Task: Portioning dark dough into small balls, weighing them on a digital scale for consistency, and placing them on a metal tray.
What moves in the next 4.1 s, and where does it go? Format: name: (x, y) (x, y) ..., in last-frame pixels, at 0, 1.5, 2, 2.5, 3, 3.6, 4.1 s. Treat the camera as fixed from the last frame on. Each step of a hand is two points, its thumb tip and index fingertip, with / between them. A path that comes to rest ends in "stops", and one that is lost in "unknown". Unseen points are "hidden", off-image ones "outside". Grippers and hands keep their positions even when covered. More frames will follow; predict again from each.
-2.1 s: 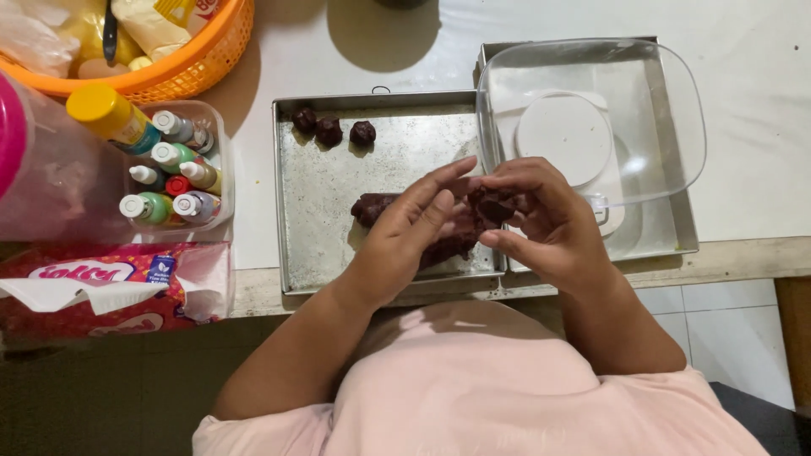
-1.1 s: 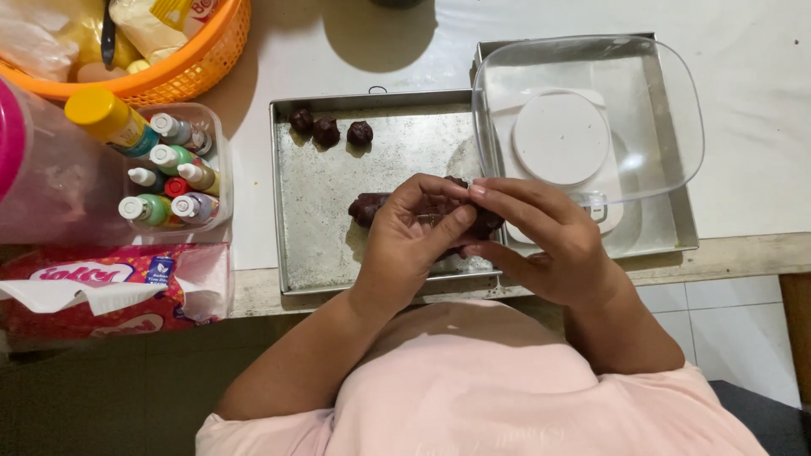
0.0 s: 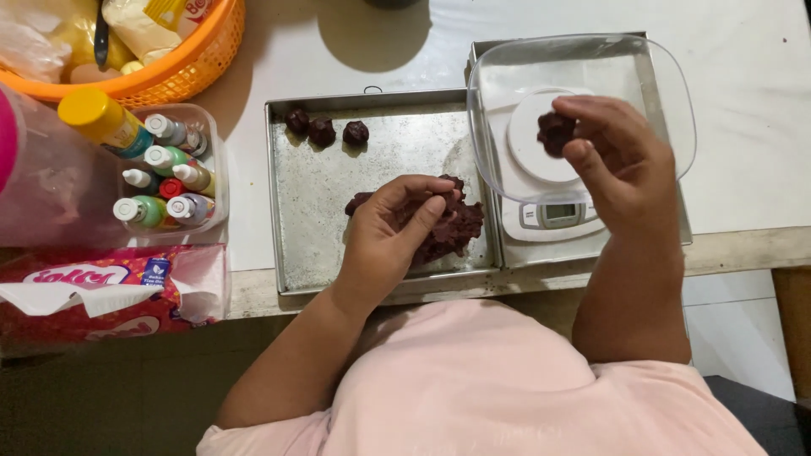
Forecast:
small dark dough ball: (555, 132) (550, 151) stops
left hand: (442, 212)/(447, 188) (450, 215)/(460, 201) (448, 220)/(454, 204) (449, 223)/(454, 204) (447, 226)/(453, 205) (420, 192)/(429, 170) (456, 245)/(460, 212)

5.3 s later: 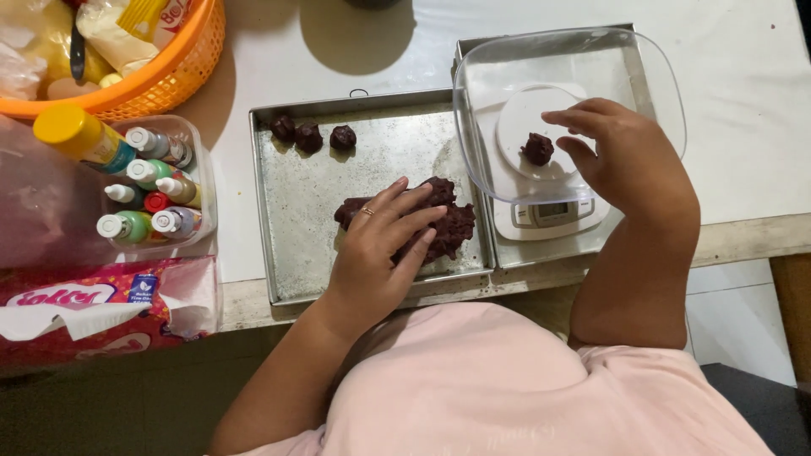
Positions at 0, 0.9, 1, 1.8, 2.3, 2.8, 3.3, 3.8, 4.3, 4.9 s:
small dark dough ball: (537, 149) (467, 206) (459, 209) (383, 193) (230, 161) (276, 156) stops
small dark dough ball: hidden hidden hidden hidden hidden hidden hidden hidden (462, 191) (446, 218)
left hand: (430, 237)/(441, 213) (462, 234)/(463, 181) (458, 223)/(457, 186) (367, 185)/(389, 159) (245, 146)/(243, 124) (289, 168)/(296, 143) (424, 247)/(424, 194) (434, 269)/(432, 192) (438, 238)/(429, 174) (442, 228)/(431, 185)
right hand: (564, 145)/(547, 117) (473, 230)/(476, 193) (470, 225)/(469, 199) (436, 225)/(424, 223) (437, 239)/(411, 226) (436, 235)/(417, 216) (424, 256)/(412, 217) (439, 234)/(429, 215) (477, 198)/(459, 169) (445, 240)/(439, 196)

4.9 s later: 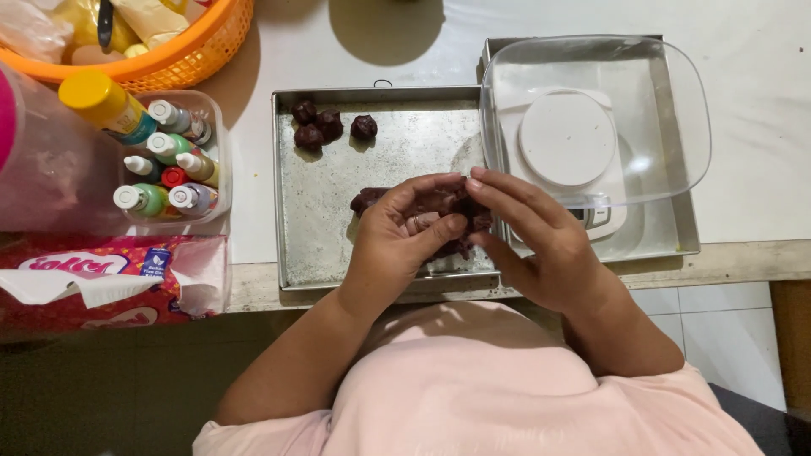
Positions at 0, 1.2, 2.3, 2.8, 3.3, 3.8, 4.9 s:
small dark dough ball: (471, 209) (509, 197) (428, 191) (426, 197) (475, 207) (504, 188) (588, 142)
left hand: (467, 219)/(457, 175) (451, 211)/(451, 204) (402, 174)/(431, 157) (432, 189)/(440, 170) (457, 207)/(459, 195) (438, 196)/(445, 184) (452, 222)/(453, 208)
right hand: (468, 232)/(468, 186) (505, 215)/(512, 156) (479, 205)/(468, 204) (458, 219)/(472, 175) (469, 222)/(475, 188) (527, 195)/(505, 161) (600, 153)/(624, 131)

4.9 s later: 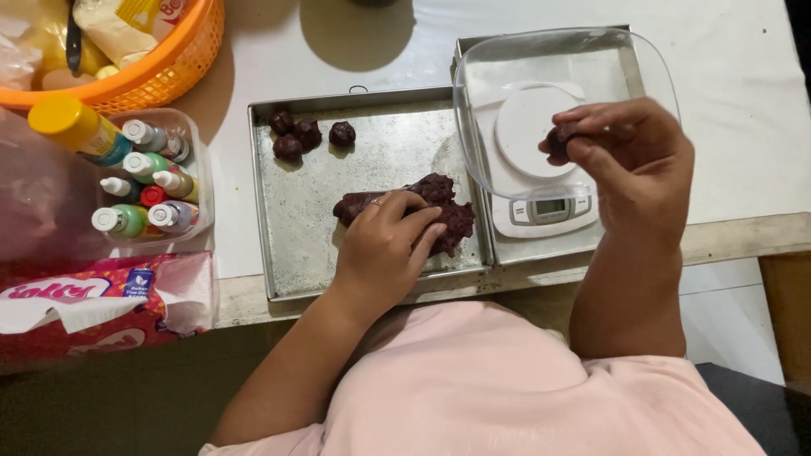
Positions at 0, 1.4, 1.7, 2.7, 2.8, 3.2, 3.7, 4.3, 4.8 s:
small dark dough ball: (561, 141) (542, 147) (542, 147) (538, 150) (538, 150) (454, 212) (327, 122) (326, 118) (325, 114)
left hand: (435, 225)/(436, 211) (429, 223)/(435, 216) (428, 224)/(434, 219) (433, 230)/(437, 212) (436, 228)/(442, 212) (455, 241)/(450, 182) (332, 136)/(339, 108) (346, 130)/(360, 103) (417, 181)/(423, 182)
right hand: (575, 151)/(596, 128) (680, 83)/(698, 64) (662, 92)/(677, 69) (545, 167)/(532, 137) (542, 168)/(533, 140) (469, 236)/(474, 209) (457, 243)/(439, 226) (417, 262)/(408, 216) (401, 255)/(401, 233)

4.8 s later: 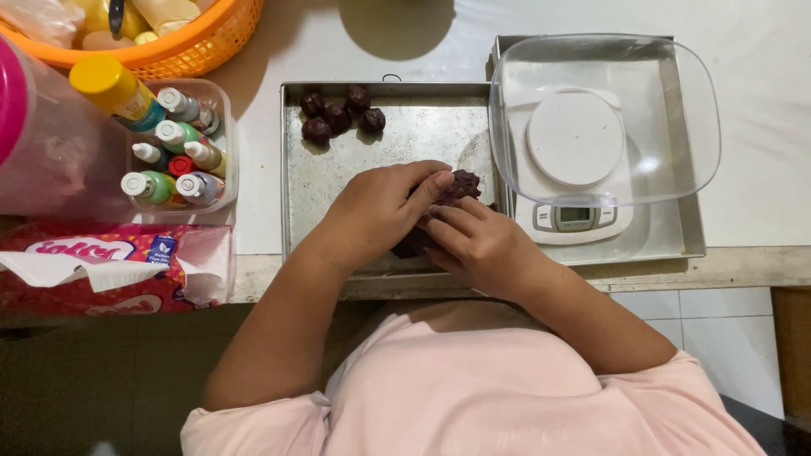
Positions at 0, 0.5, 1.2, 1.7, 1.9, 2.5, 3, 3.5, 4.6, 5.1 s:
small dark dough ball: hidden (454, 220) (483, 194) (475, 194) (491, 205) (500, 224) (533, 185) (590, 157) (573, 141) (573, 141)
left hand: (447, 170)/(449, 172) (441, 182)/(445, 181) (460, 199)/(477, 168) (475, 204)/(477, 181) (474, 199)/(481, 184) (480, 220)/(476, 204) (456, 200)/(461, 183) (451, 206)/(456, 190) (453, 211)/(455, 197) (452, 211)/(454, 199)
right hand: (420, 244)/(423, 222) (455, 226)/(449, 200) (499, 204)/(498, 173) (491, 207)/(474, 199) (476, 220)/(474, 190) (485, 222)/(493, 213) (577, 181)/(527, 150) (598, 175)/(609, 144) (751, 82)/(756, 74) (734, 80)/(738, 73)

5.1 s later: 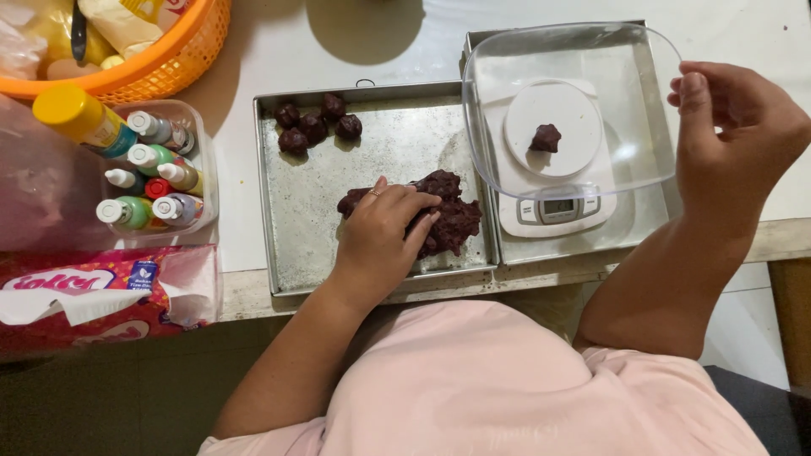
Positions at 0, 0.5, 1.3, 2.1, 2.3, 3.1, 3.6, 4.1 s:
small dark dough ball: (545, 138) (545, 138) (459, 209) (345, 169) (264, 156) (281, 163) stops
left hand: (431, 215)/(431, 203) (427, 235)/(441, 220) (460, 245)/(461, 175) (347, 170)/(350, 144) (276, 139)/(279, 130) (295, 180)/(281, 144) (416, 246)/(413, 191) (415, 250)/(413, 187)
right hand: (692, 71)/(695, 63) (587, 133)/(580, 110) (477, 229)/(471, 210) (449, 226)/(434, 224) (430, 223)/(414, 213) (421, 241)/(413, 206) (410, 245)/(403, 212) (444, 227)/(436, 206)

